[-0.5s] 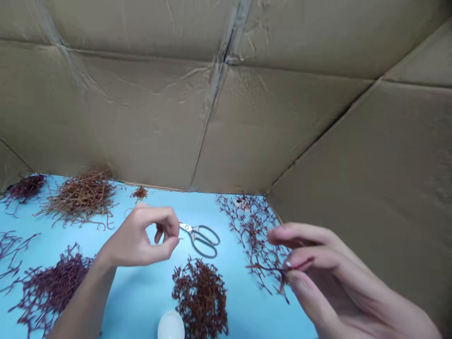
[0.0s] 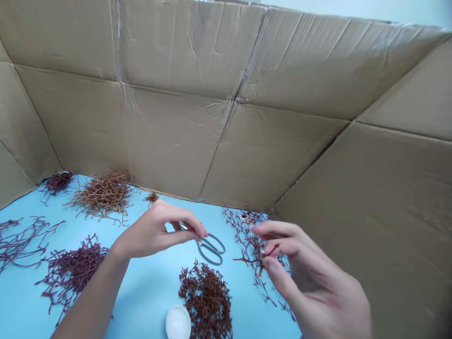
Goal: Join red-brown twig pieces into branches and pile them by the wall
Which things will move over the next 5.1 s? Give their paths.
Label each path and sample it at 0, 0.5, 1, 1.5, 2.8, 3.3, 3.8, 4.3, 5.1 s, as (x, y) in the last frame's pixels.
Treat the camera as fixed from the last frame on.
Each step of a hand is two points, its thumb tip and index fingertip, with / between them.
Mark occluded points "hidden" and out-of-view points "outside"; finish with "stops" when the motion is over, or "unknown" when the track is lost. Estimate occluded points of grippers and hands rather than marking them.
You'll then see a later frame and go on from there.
red-brown forked twig branch: (257, 261) (255, 249) (245, 258) (237, 253) (230, 248) (238, 246) (321, 324) (307, 315) hidden
tiny brown twig piece: (206, 237) (203, 239) (219, 244) (232, 241) (230, 238) hidden hidden hidden hidden
left hand: (198, 230)/(204, 236) (200, 239)/(200, 244) (218, 242)/(220, 243) (230, 239)/(236, 238) (225, 242)/(236, 247) (237, 246)/(253, 250) (292, 311)/(300, 308) (283, 294)/(276, 292) (120, 252)/(124, 240)
right hand: (265, 247)/(269, 263) (261, 241)/(265, 253) (253, 247)/(257, 261) (240, 249)/(245, 259) (234, 240)/(231, 249) (245, 244)/(244, 253) (318, 306)/(315, 310) (310, 293)/(310, 292) (133, 243)/(130, 239)

